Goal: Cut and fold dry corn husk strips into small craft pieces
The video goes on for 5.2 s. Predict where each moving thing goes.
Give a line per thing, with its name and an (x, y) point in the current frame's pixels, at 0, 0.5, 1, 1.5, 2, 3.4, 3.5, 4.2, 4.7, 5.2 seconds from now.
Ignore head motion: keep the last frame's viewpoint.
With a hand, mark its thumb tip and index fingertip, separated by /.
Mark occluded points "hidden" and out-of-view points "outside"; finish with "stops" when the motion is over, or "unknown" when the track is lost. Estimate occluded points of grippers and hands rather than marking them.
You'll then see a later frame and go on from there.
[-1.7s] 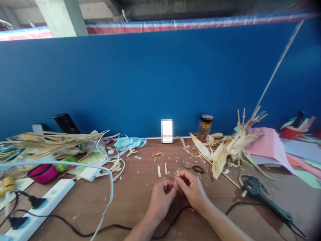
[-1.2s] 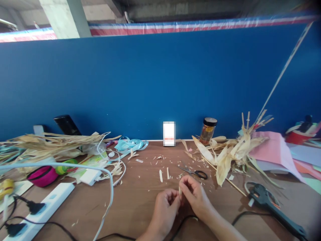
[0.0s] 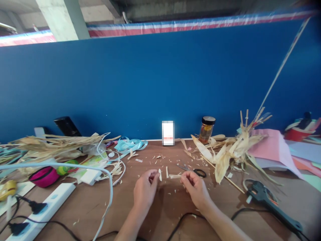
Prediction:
wider pale corn husk strip: (176, 177) (175, 179) (178, 181) (176, 181) (176, 183) (174, 185) (173, 185) (176, 182) (174, 185) (172, 190)
narrow pale corn husk strip: (160, 175) (164, 171) (173, 183) (172, 184) (173, 183) (169, 175) (168, 175) (173, 185) (174, 180) (172, 181)
left hand: (161, 175)/(160, 174) (162, 176)/(163, 179) (171, 186)/(171, 188) (172, 187)/(169, 191) (171, 187)/(170, 191) (167, 181)/(166, 182) (166, 180)/(166, 182) (172, 186)/(172, 189) (173, 187)/(173, 183) (171, 183)/(170, 186)
right hand: (182, 177)/(182, 182) (182, 178)/(182, 183) (179, 182)/(180, 186) (179, 182)/(179, 185) (180, 181)/(180, 185) (180, 180)/(180, 184) (180, 181)/(180, 184) (183, 177)/(183, 181) (182, 178)/(181, 183) (177, 184)/(179, 188)

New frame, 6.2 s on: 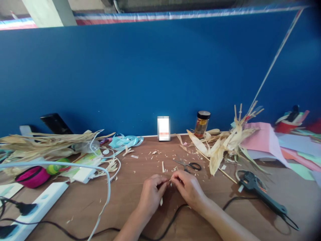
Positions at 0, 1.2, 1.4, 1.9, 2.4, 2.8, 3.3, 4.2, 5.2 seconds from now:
wider pale corn husk strip: (169, 179) (167, 175) (167, 175) (167, 182) (173, 175) (173, 172) (172, 171) (167, 174) (167, 174)
narrow pale corn husk strip: (161, 200) (160, 194) (160, 194) (158, 191) (154, 162) (159, 165) stops
left hand: (168, 182)/(173, 182) (169, 178)/(169, 183) (169, 178)/(168, 184) (164, 175)/(164, 181) (149, 166)/(149, 164) (155, 165)/(156, 162) (172, 176)/(173, 175) (168, 176)/(169, 177) (167, 176)/(168, 177)
right hand: (175, 179)/(173, 183) (170, 184)/(172, 190) (170, 184)/(171, 190) (172, 189)/(174, 193) (174, 180)/(178, 184) (174, 177)/(178, 181) (172, 178)/(175, 184) (171, 181)/(173, 188) (170, 181)/(172, 190)

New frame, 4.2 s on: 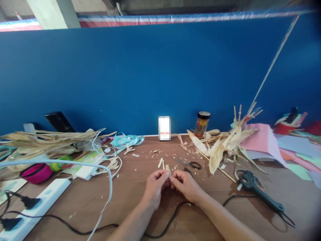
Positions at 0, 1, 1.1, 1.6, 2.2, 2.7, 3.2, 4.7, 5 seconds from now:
black-handled scissors: (189, 165) (189, 165) (189, 165) (189, 165) (185, 166) (182, 162) (177, 167) (169, 178) (168, 179)
wider pale corn husk strip: (168, 171) (167, 171) (168, 171) (167, 170) (159, 165) (156, 165) (163, 169) stops
left hand: (169, 173)/(170, 174) (168, 173)/(169, 175) (168, 173)/(169, 175) (168, 173)/(167, 173) (161, 168)/(160, 168) (157, 166)/(157, 165) (164, 170)/(165, 172) (159, 166)/(161, 167) (160, 166)/(161, 168)
right hand: (171, 178)/(173, 185) (171, 178)/(172, 187) (171, 179)/(172, 187) (172, 178)/(172, 184) (191, 171)/(189, 167) (188, 169)/(185, 161) (172, 171)/(174, 159) (168, 186)/(167, 182) (168, 186)/(166, 183)

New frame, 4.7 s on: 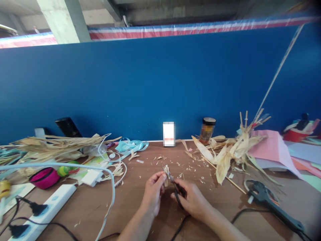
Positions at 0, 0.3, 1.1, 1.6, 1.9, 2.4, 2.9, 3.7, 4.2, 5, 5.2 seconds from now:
black-handled scissors: (175, 187) (175, 188) (175, 188) (174, 188) (174, 188) (174, 188) (173, 188) (174, 188) (185, 180) (181, 188) (182, 186)
wider pale corn husk strip: (167, 175) (166, 176) (166, 177) (166, 176) (167, 177) (166, 177) (166, 177) (166, 177) (173, 188) (176, 192) (176, 191)
left hand: (165, 174)/(167, 175) (166, 174)/(167, 176) (166, 175)/(167, 177) (166, 175)/(167, 179) (166, 175)/(168, 178) (166, 175)/(167, 179) (166, 175)/(167, 179) (166, 175)/(167, 180) (175, 182)/(173, 187) (176, 196)/(174, 200) (177, 193)/(177, 197)
right hand: (175, 196)/(173, 192) (174, 196)/(172, 192) (175, 196)/(171, 191) (174, 196)/(171, 193) (174, 196)/(170, 192) (173, 196)/(169, 191) (173, 195)/(173, 198) (173, 196)/(173, 199) (178, 186)/(178, 173) (180, 195)/(175, 189) (179, 193)/(176, 185)

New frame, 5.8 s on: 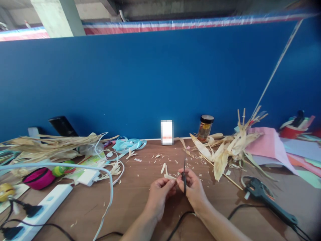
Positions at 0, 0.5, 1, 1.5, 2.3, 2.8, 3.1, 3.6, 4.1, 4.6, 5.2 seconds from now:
black-handled scissors: (185, 177) (184, 177) (184, 177) (184, 176) (184, 177) (184, 177) (184, 177) (183, 177) (177, 187) (174, 188) (174, 188)
wider pale corn husk strip: (171, 177) (171, 177) (171, 177) (170, 177) (170, 177) (170, 177) (170, 177) (168, 176) (154, 167) (157, 169) (157, 169)
left hand: (175, 180)/(177, 183) (175, 181)/(175, 183) (174, 180)/(176, 183) (174, 181)/(176, 184) (174, 180)/(176, 183) (174, 180)/(175, 185) (174, 180)/(175, 185) (171, 178)/(171, 184) (157, 169)/(158, 170) (160, 171)/(160, 171) (161, 171)/(161, 172)
right hand: (177, 179)/(180, 172) (177, 179)/(180, 172) (177, 179)/(180, 172) (177, 179)/(180, 172) (177, 179)/(180, 172) (176, 180)/(180, 172) (175, 181)/(179, 172) (175, 180)/(178, 173) (172, 191)/(170, 184) (172, 193)/(167, 189) (171, 193)/(167, 190)

